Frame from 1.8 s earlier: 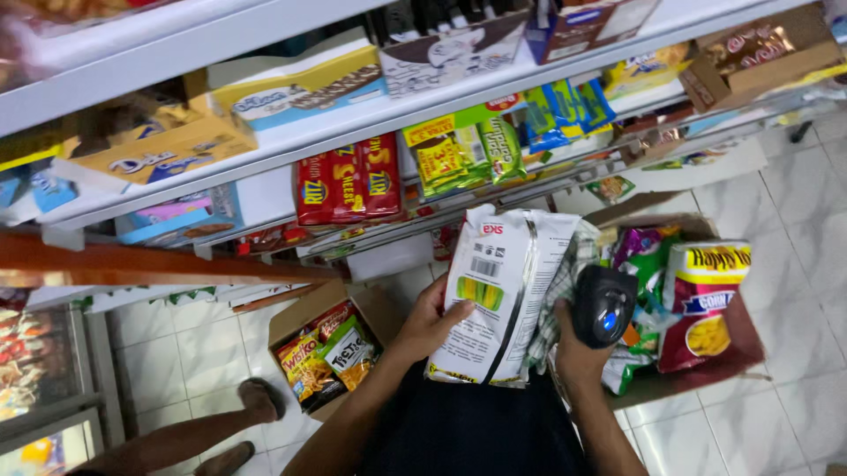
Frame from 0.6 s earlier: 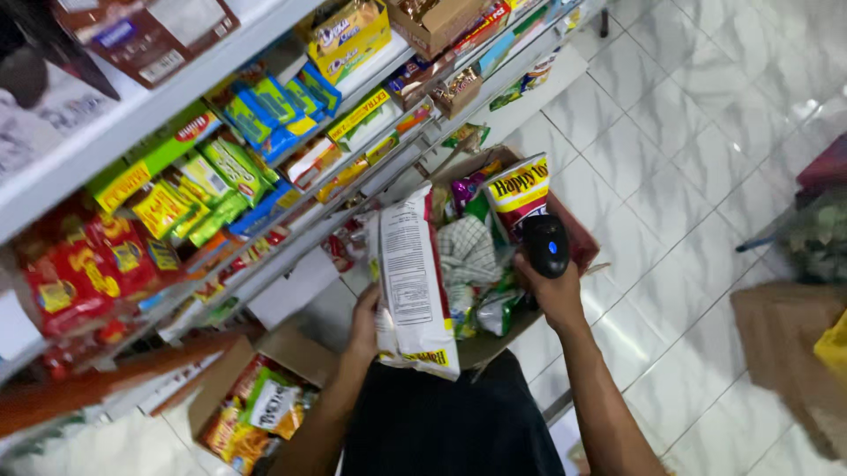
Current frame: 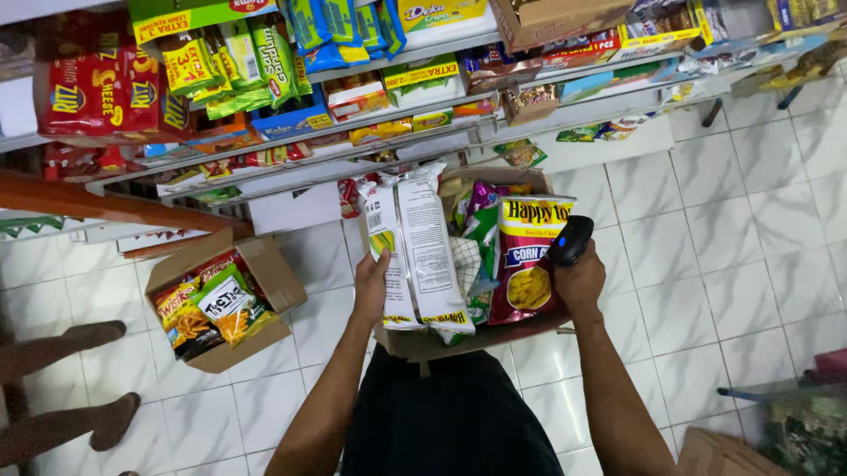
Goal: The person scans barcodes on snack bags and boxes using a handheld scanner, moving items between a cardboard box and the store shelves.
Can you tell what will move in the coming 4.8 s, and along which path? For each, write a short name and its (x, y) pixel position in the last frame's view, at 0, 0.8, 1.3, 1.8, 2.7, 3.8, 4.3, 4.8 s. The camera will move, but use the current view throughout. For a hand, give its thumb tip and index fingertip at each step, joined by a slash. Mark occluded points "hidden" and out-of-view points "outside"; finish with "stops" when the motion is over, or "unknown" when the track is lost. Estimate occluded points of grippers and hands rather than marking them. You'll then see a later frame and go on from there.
black handheld barcode scanner: (570, 241) (612, 252) (703, 225) (843, 221) outside outside outside outside
Happy Tos corn chips bag: (416, 251) (447, 237) (654, 263) (761, 234) (842, 134) outside outside outside
large open cardboard box of snacks: (470, 264) (512, 255) (510, 247) stops
left hand: (387, 251)/(398, 246) (423, 243)/(431, 242) (623, 285)/(665, 267) (745, 246)/(717, 208) outside/(824, 87) outside outside outside
right hand: (549, 251)/(574, 243) (594, 259)/(608, 249) (714, 242)/(672, 236) (803, 253)/(806, 226) outside outside outside outside

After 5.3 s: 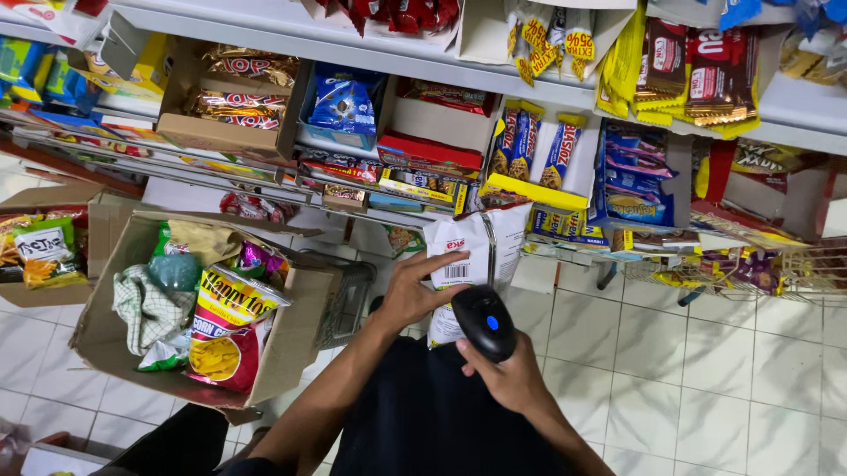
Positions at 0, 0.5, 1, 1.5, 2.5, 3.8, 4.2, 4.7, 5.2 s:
black handheld barcode scanner: (484, 323) (579, 306) (618, 281) (569, 241) outside hidden hidden hidden hidden
Happy Tos corn chips bag: (474, 268) (503, 276) (565, 335) (447, 284) hidden hidden hidden hidden hidden
left hand: (464, 290)/(464, 252) (485, 293)/(489, 279) (572, 423)/(602, 401) (402, 382)/(336, 329) unknown
right hand: (461, 345)/(467, 345) (560, 312)/(551, 306) (618, 331)/(582, 299) (522, 318)/(509, 238) (723, 127)/outside unknown

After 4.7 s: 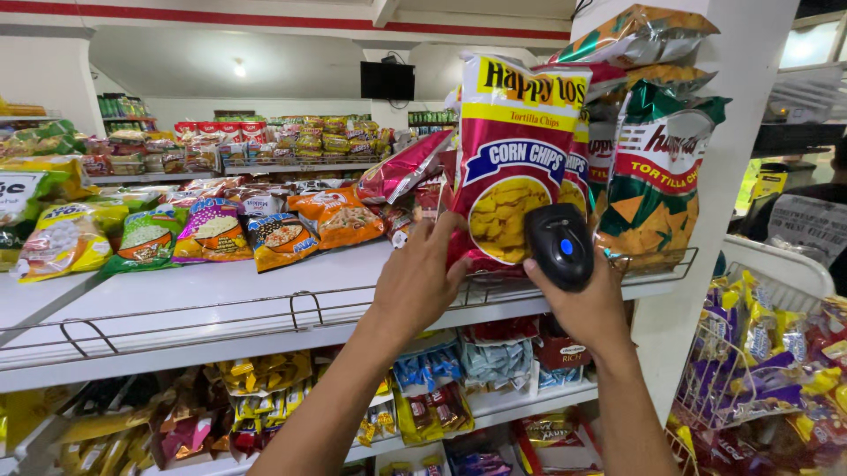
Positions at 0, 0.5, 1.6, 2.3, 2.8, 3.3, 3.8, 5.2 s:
black handheld barcode scanner: (559, 246) (547, 263) (567, 413) outside outside outside outside outside
Happy Tos corn chips bag: (516, 165) (496, 175) (493, 287) hidden hidden hidden hidden hidden
left hand: (469, 260)/(459, 227) (471, 257)/(455, 224) (492, 430)/(495, 419) outside outside outside outside outside
right hand: (529, 266)/(552, 244) (515, 279)/(534, 254) (537, 426)/(532, 401) outside outside outside outside outside

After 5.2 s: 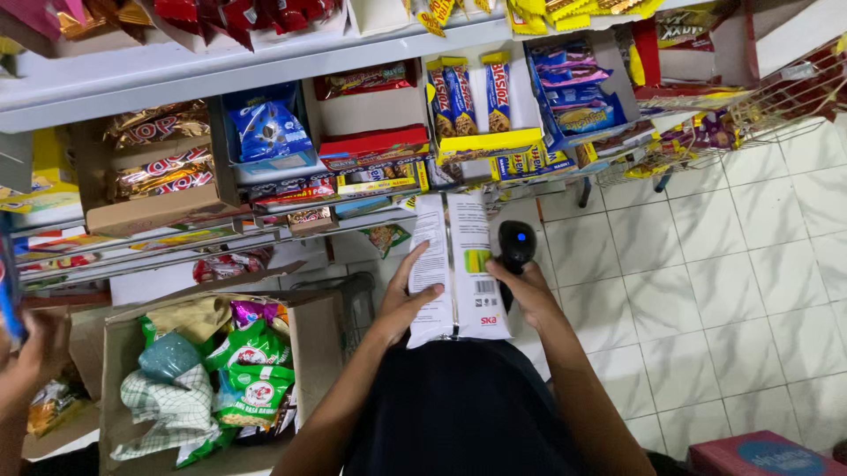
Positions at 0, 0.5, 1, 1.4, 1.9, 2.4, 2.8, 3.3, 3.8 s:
black handheld barcode scanner: (516, 246) (511, 252) (478, 257) (432, 271) (388, 272) (366, 242) (343, 256) (311, 268) (241, 305)
Happy Tos corn chips bag: (454, 268) (451, 277) (435, 277) (404, 301) (358, 315) (291, 306) (297, 317) (274, 343) (260, 346)
left hand: (443, 290)/(430, 246) (451, 313)/(425, 250) (414, 299)/(390, 255) (380, 287)/(370, 254) (290, 288)/(285, 287) (184, 332)/(206, 332) (214, 347)/(170, 322) (246, 353)/(251, 327) (223, 335)/(238, 328)
right hand: (489, 266)/(491, 266) (482, 269)/(491, 272) (452, 295)/(454, 274) (428, 321)/(421, 287) (393, 325)/(380, 285) (349, 288)/(351, 258) (330, 301)/(332, 275) (304, 314)/(306, 278) (250, 310)/(230, 280)

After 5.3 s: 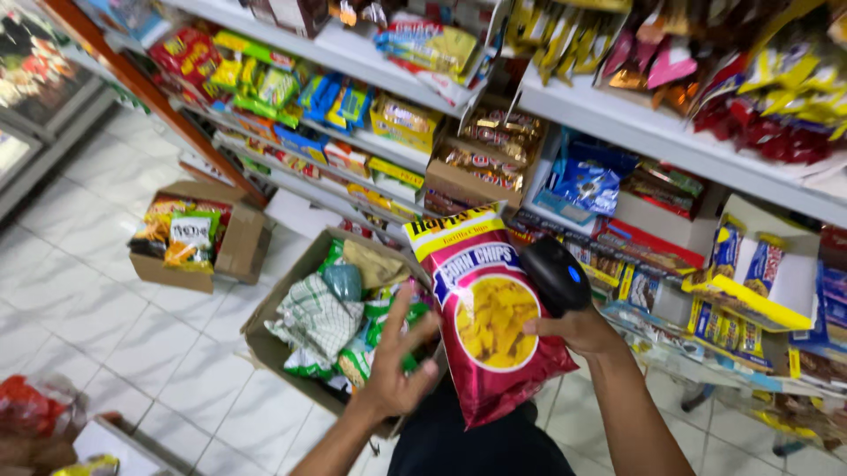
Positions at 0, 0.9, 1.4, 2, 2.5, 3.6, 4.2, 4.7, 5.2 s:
black handheld barcode scanner: (555, 275) outside hidden hidden hidden hidden hidden hidden hidden
Happy Tos corn chips bag: (487, 312) outside hidden hidden hidden hidden hidden hidden hidden
left hand: (439, 368)/(431, 313) (765, 288)/(734, 143) unknown
right hand: (526, 330)/(523, 270) (763, 336)/outside outside unknown

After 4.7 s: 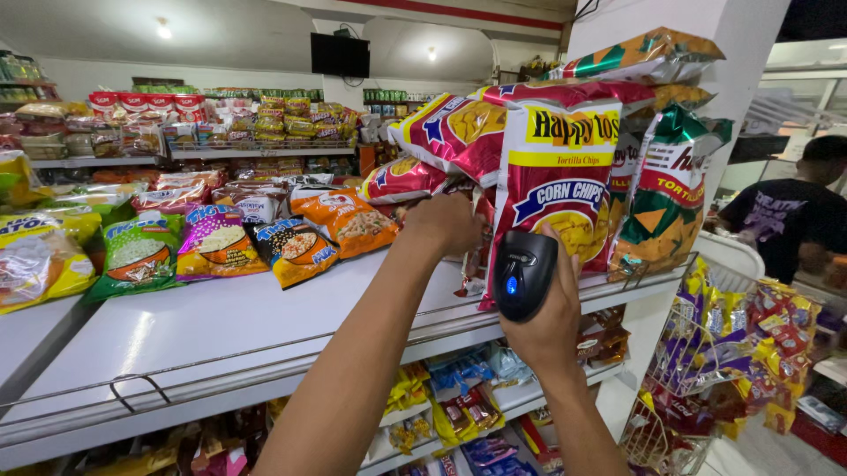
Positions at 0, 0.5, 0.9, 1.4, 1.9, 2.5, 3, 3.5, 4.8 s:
black handheld barcode scanner: (524, 275) (514, 367) outside outside outside outside outside outside outside
left hand: (478, 217)/(460, 219) (435, 381)/(438, 347) outside outside outside outside outside outside outside
right hand: (501, 286)/(522, 241) (465, 360)/(492, 331) outside outside outside outside outside outside outside

